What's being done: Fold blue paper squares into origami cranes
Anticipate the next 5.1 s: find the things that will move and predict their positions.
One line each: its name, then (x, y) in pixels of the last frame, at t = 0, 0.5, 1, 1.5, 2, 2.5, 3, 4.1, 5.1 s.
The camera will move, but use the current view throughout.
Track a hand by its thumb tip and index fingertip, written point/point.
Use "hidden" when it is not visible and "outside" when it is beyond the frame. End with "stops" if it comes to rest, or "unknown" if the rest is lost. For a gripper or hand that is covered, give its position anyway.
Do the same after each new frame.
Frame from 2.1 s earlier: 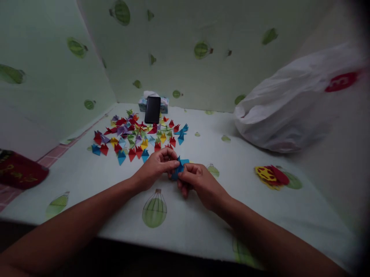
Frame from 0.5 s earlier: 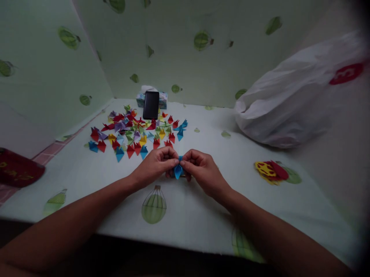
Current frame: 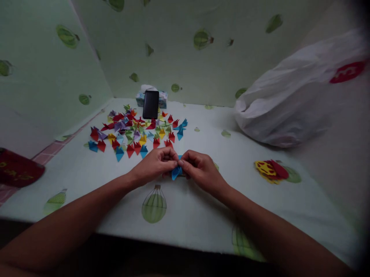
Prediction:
blue origami paper crane: (177, 168) (177, 172) (177, 164) (179, 164) (179, 162) (179, 158) (178, 157) (182, 162) (180, 161)
left hand: (182, 165)/(177, 163) (183, 169)/(177, 170) (178, 157)/(175, 159) (176, 156)/(175, 159) (173, 155)/(173, 157) (172, 160)/(171, 161) (175, 163)/(173, 156) (184, 168)/(180, 158) (184, 161)/(181, 158)
right hand: (178, 161)/(183, 169) (179, 161)/(187, 172) (177, 161)/(181, 164) (177, 160)/(183, 169) (178, 158)/(181, 166) (186, 159)/(189, 165) (178, 160)/(182, 153) (183, 155)/(188, 157) (182, 157)/(187, 160)

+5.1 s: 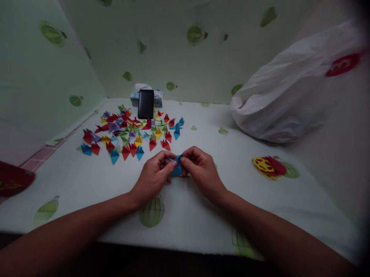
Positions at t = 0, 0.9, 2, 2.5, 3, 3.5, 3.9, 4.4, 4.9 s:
blue origami paper crane: (177, 162) (176, 164) (175, 167) (174, 167) (175, 168) (174, 167) (174, 168) (175, 169) (175, 171)
left hand: (180, 162)/(178, 158) (178, 158)/(177, 162) (178, 158)/(177, 162) (178, 159)/(177, 164) (178, 160)/(177, 164) (178, 160)/(177, 164) (178, 160)/(176, 165) stops

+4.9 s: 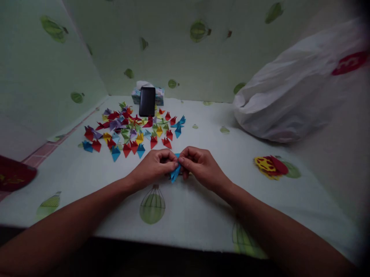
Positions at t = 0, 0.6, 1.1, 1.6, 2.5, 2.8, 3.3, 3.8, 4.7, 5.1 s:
blue origami paper crane: (176, 168) (175, 166) (175, 167) (174, 166) (172, 167) (173, 168) (174, 169) (173, 172) (179, 154) (176, 152)
left hand: (180, 166)/(176, 166) (179, 157)/(175, 164) (179, 159)/(174, 164) (179, 157)/(174, 164) (179, 158)/(174, 165) (178, 160)/(175, 167) (180, 164)/(175, 164) (180, 168)/(175, 168) (180, 157)/(177, 147) (175, 151)/(172, 149)
right hand: (175, 159)/(181, 164) (177, 159)/(181, 162) (177, 160)/(181, 164) (176, 158)/(181, 161) (176, 159)/(181, 163) (175, 161)/(182, 165) (178, 156)/(182, 165) (178, 161)/(183, 168) (190, 147)/(193, 154) (183, 154)/(186, 161)

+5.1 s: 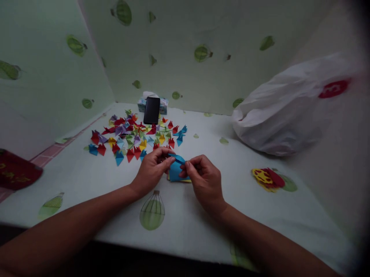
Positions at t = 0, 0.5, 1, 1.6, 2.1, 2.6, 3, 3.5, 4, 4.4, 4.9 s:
blue origami paper crane: (179, 159) (176, 163) (177, 171) (179, 166) (178, 168) (178, 167) (178, 167) (178, 168) (181, 161) (181, 160) (179, 159)
left hand: (177, 158)/(174, 156) (175, 156)/(173, 156) (180, 165)/(177, 164) (181, 166)/(178, 162) (179, 167)/(178, 164) (180, 164)/(177, 164) (179, 165)/(177, 163) (179, 165)/(176, 165) (177, 163)/(179, 160) (181, 166)/(178, 164) (180, 165)/(177, 156)
right hand: (185, 162)/(188, 168) (178, 164)/(184, 171) stops

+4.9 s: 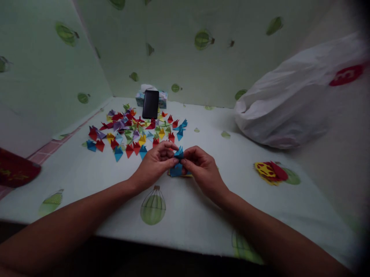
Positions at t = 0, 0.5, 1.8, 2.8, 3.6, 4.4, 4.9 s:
blue origami paper crane: (179, 154) (178, 155) (180, 160) (181, 161) (176, 156) (178, 167) (177, 164)
left hand: (180, 160)/(177, 151) (176, 158)/(177, 159) (183, 162)/(179, 167) (184, 164)/(178, 167) (179, 153)/(174, 160) stops
right hand: (180, 160)/(184, 160) (183, 156)/(186, 157) (180, 157)/(185, 164) (183, 155)/(186, 163) (178, 159)/(181, 166) stops

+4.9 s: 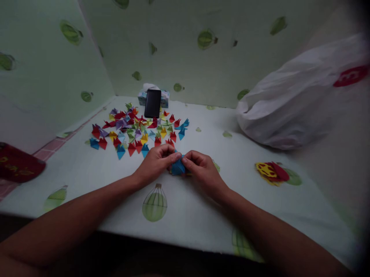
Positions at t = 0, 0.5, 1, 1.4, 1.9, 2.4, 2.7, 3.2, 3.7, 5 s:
blue origami paper crane: (179, 162) (179, 158) (181, 159) (181, 160) (181, 159) (180, 156) (182, 157) (181, 155) (182, 155) (182, 159)
right hand: (180, 158)/(184, 166) (181, 156)/(183, 163) (182, 159)/(186, 166) (182, 157)/(186, 164) (183, 154)/(185, 162) (181, 154)/(184, 163) (182, 155)/(186, 163) (183, 154)/(184, 161) (185, 152)/(184, 158) (182, 160)/(187, 163)

